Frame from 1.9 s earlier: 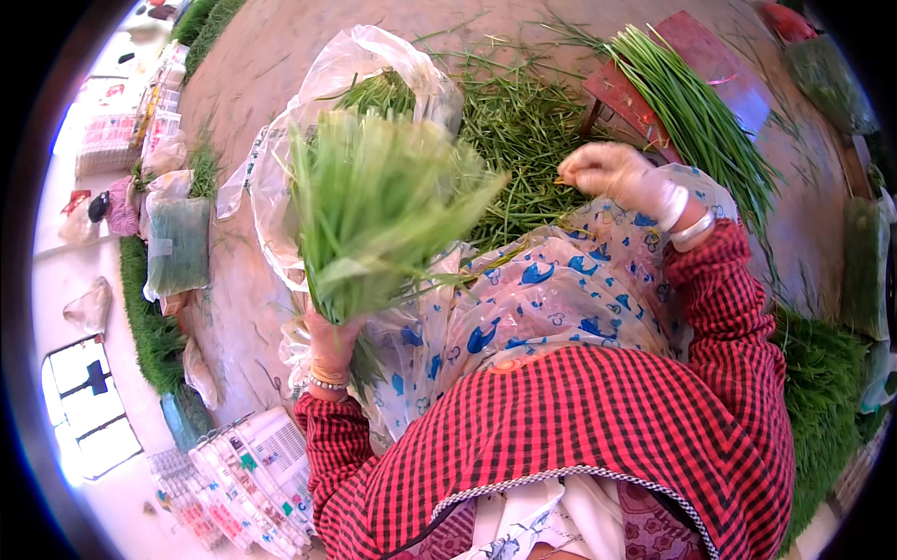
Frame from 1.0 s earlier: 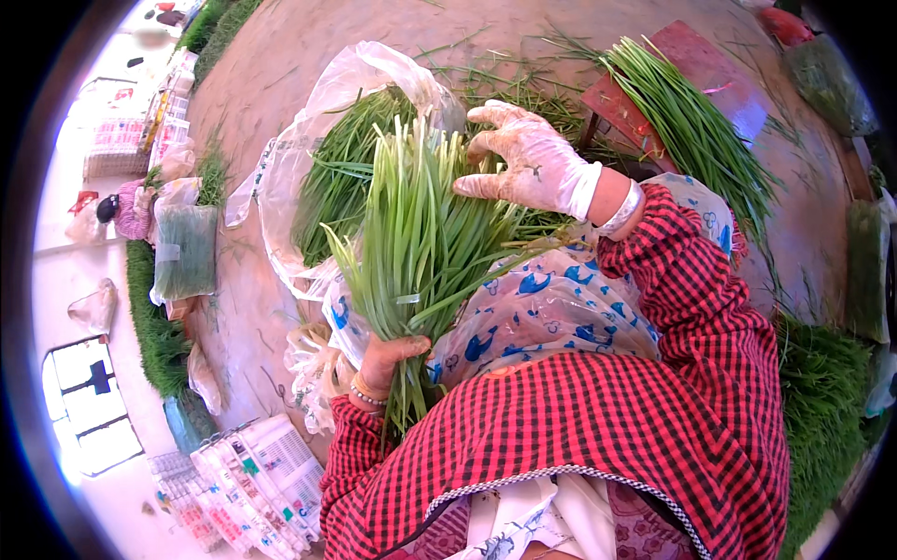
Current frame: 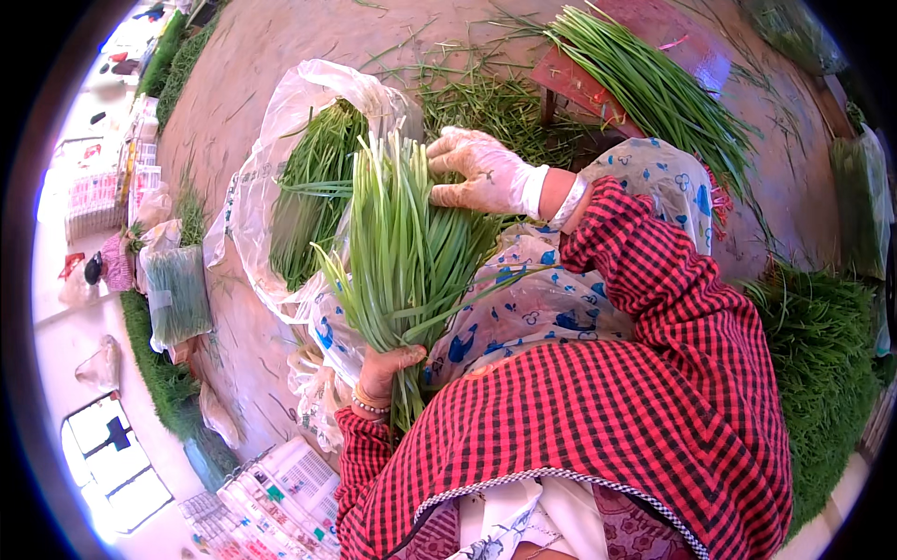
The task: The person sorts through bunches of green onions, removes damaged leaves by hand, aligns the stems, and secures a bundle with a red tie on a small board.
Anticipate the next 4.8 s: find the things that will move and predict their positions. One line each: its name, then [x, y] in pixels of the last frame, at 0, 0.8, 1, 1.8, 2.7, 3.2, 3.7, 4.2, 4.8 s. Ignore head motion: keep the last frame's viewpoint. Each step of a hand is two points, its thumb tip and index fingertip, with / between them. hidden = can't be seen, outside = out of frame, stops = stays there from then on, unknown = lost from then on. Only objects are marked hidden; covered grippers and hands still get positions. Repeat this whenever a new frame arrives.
bunch of green onions: [402, 256] [424, 282] [432, 283] [441, 287] [439, 267] [362, 233] [467, 158] [460, 236] [453, 260]
left hand: [419, 354]/[417, 327] [404, 385]/[416, 345] [409, 387]/[415, 347] [424, 385]/[429, 342] [429, 368]/[422, 311] [395, 293]/[406, 274] [495, 244]/[531, 239] [349, 227]/[389, 180] [344, 263]/[395, 172]
right hand: [436, 194]/[433, 172] [490, 142]/[486, 104] [435, 180]/[428, 170] [427, 196]/[435, 155] [513, 96]/[505, 99] [525, 249]/[509, 241] [499, 153]/[467, 161] [486, 294]/[454, 266] [500, 314]/[503, 257]

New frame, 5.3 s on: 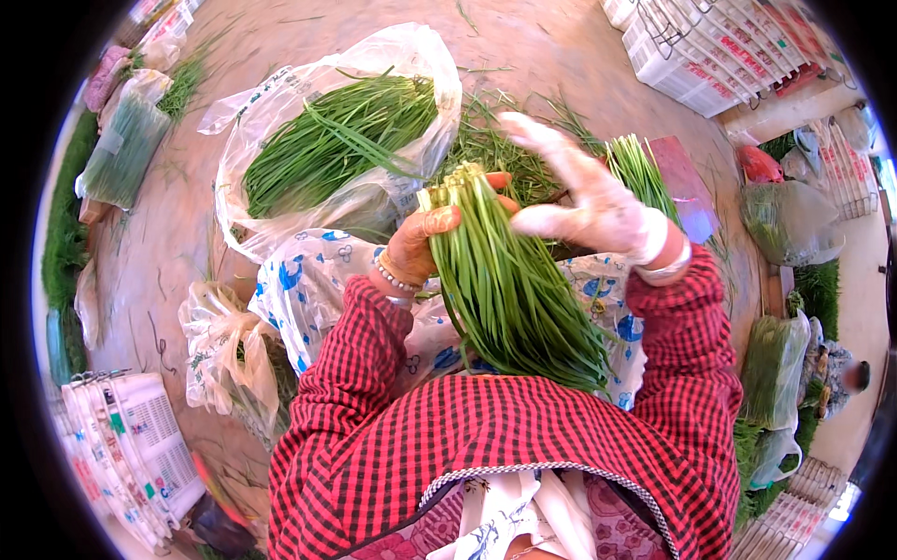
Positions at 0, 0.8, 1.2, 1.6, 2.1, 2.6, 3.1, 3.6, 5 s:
bunch of green onions: [507, 283] [503, 278] [399, 192] [497, 201] [499, 147] [505, 172] [529, 210] [472, 247] [773, 201]
left hand: [450, 212]/[498, 182] [445, 163]/[452, 149] [285, 126]/[293, 115] [479, 105]/[464, 82] [346, 87]/[369, 85] [427, 109]/[433, 89] [574, 345]/[571, 343] [543, 333]/[556, 322] [770, 137]/[771, 129]
right hand: [522, 225]/[516, 126] [483, 245]/[480, 163] [584, 212]/[591, 183] [466, 233]/[501, 104] [462, 276]/[494, 197] [578, 241]/[574, 203] [564, 190]/[558, 160] [628, 242]/[610, 224] [755, 218]/[788, 149]

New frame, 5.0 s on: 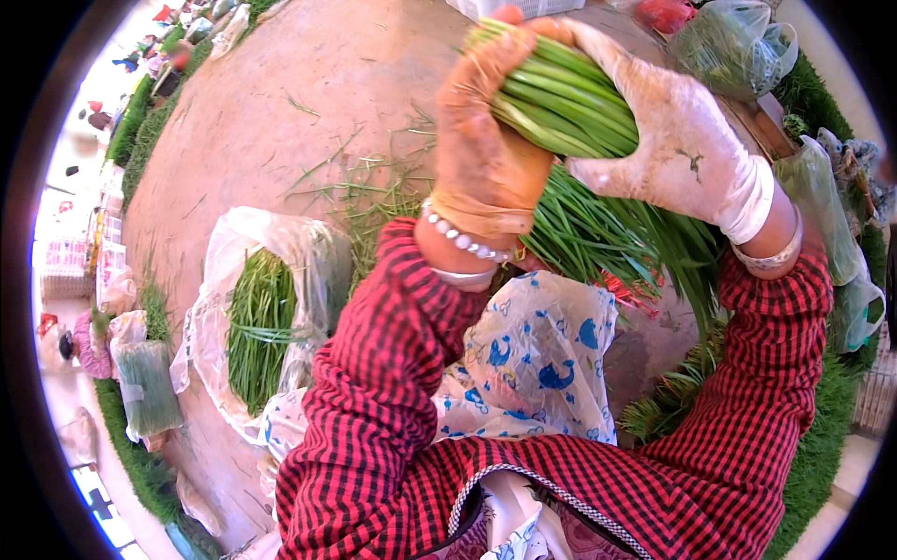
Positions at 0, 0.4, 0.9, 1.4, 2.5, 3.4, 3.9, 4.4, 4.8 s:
bunch of green onions: [596, 123] [549, 206] [540, 207] [549, 201] [536, 207] [557, 211] stops
red tie: [583, 142] [583, 142] [583, 142] [592, 131] [494, 214] [519, 190] [516, 189] [516, 183] [517, 182]
left hand: [510, 37]/[518, 17] [442, 162]/[431, 157] [512, 250]/[496, 232] [511, 242]/[500, 239] [487, 227]/[492, 221] [508, 216]/[513, 218] [508, 205]/[513, 206] stops
right hand: [587, 173]/[568, 14] [506, 186]/[532, 131] [510, 180]/[537, 141] [590, 157]/[604, 155] [545, 140]/[547, 136] [518, 191]/[515, 179] stops

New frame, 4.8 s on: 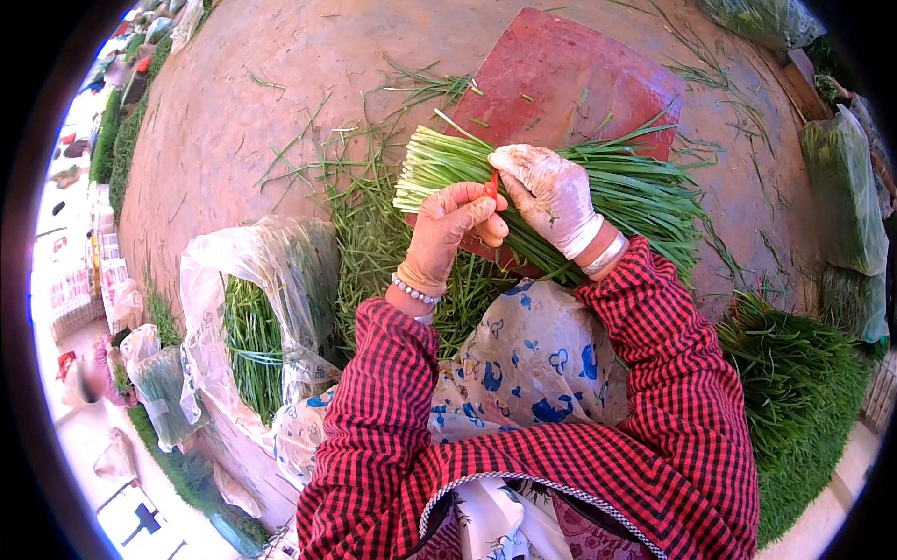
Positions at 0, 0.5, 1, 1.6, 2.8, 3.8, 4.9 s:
bunch of green onions: [549, 193] [551, 195] [557, 191] [576, 177] [574, 192] stops
red tie: [493, 183] [498, 183] [498, 177] [540, 191] stops
left hand: [487, 203]/[497, 204] [490, 190]/[500, 193] [487, 180]/[485, 185] [478, 188]/[477, 165] [382, 181]/[395, 180] [496, 173]/[494, 171] [459, 175]/[464, 168]
right hand: [506, 173]/[499, 161] [505, 175]/[499, 160] [503, 168]/[502, 159] [579, 169]/[564, 175] [565, 217]/[553, 223] [562, 217]/[551, 224] [567, 213]/[555, 217]

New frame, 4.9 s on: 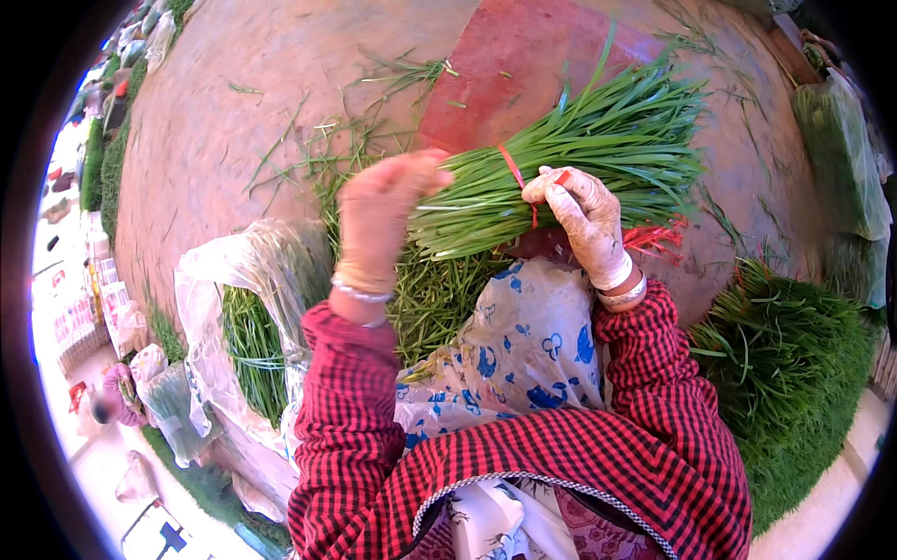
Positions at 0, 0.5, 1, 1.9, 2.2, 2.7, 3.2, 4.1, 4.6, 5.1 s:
bunch of green onions: [558, 168] [565, 186] [558, 182] [554, 133] [592, 55] [720, 156] [551, 117] [522, 138] [547, 123] [542, 132]
red tie: [517, 176] [524, 202] [518, 197] [479, 155] [505, 124] [522, 146] [487, 168] [476, 168] [498, 184] [396, 176]
left hand: [432, 162]/[438, 154] [394, 193]/[392, 172] [433, 226]/[418, 220] [506, 207]/[477, 139] [569, 188]/[530, 91] [566, 178]/[555, 131] [494, 223]/[433, 148] [406, 357]/[397, 350] [487, 218]/[430, 123] [510, 221]/[481, 162]
right hand: [551, 191]/[539, 196] [559, 247]/[551, 248] [555, 236]/[547, 242] [553, 203]/[540, 211] [518, 237]/[528, 152] [498, 214]/[493, 185] [531, 215]/[523, 196] [524, 194]/[513, 177] [518, 186]/[512, 213] [419, 204]/[426, 216]

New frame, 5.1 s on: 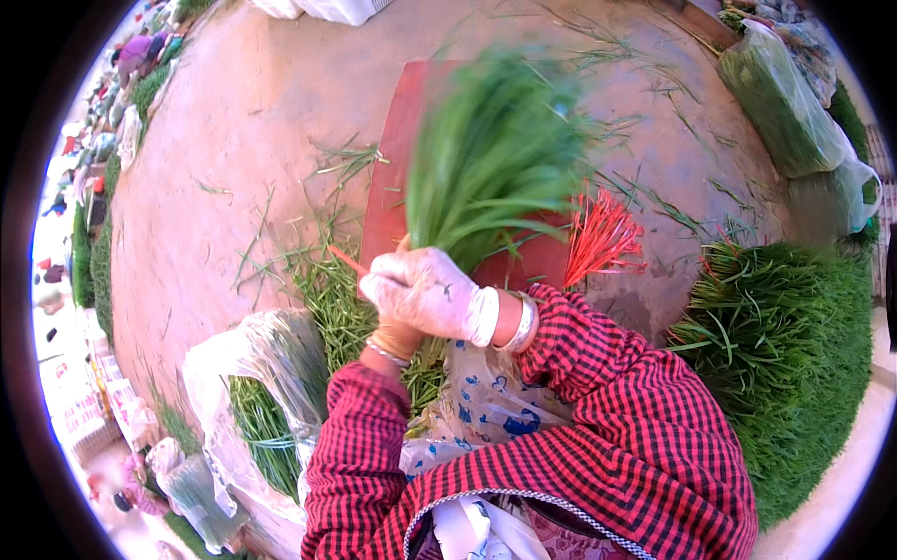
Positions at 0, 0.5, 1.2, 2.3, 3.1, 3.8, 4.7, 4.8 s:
bunch of green onions: [479, 189] [238, 130] [504, 187] [746, 397] [721, 397] [723, 440] stops
red tie: [353, 263] [401, 243] hidden hidden hidden hidden hidden hidden
left hand: [462, 280]/[426, 233] [307, 241]/[297, 199] [635, 233]/[659, 208] [511, 337]/[505, 277] [328, 354]/[339, 338] [344, 362]/[354, 347] stops
right hand: [370, 286]/[380, 294] [418, 324]/[453, 117] [669, 499]/[698, 461] [734, 411]/[736, 401] [736, 407]/[738, 411] [797, 398]/[793, 396] [763, 408]/[761, 404] [761, 411]/[758, 407]

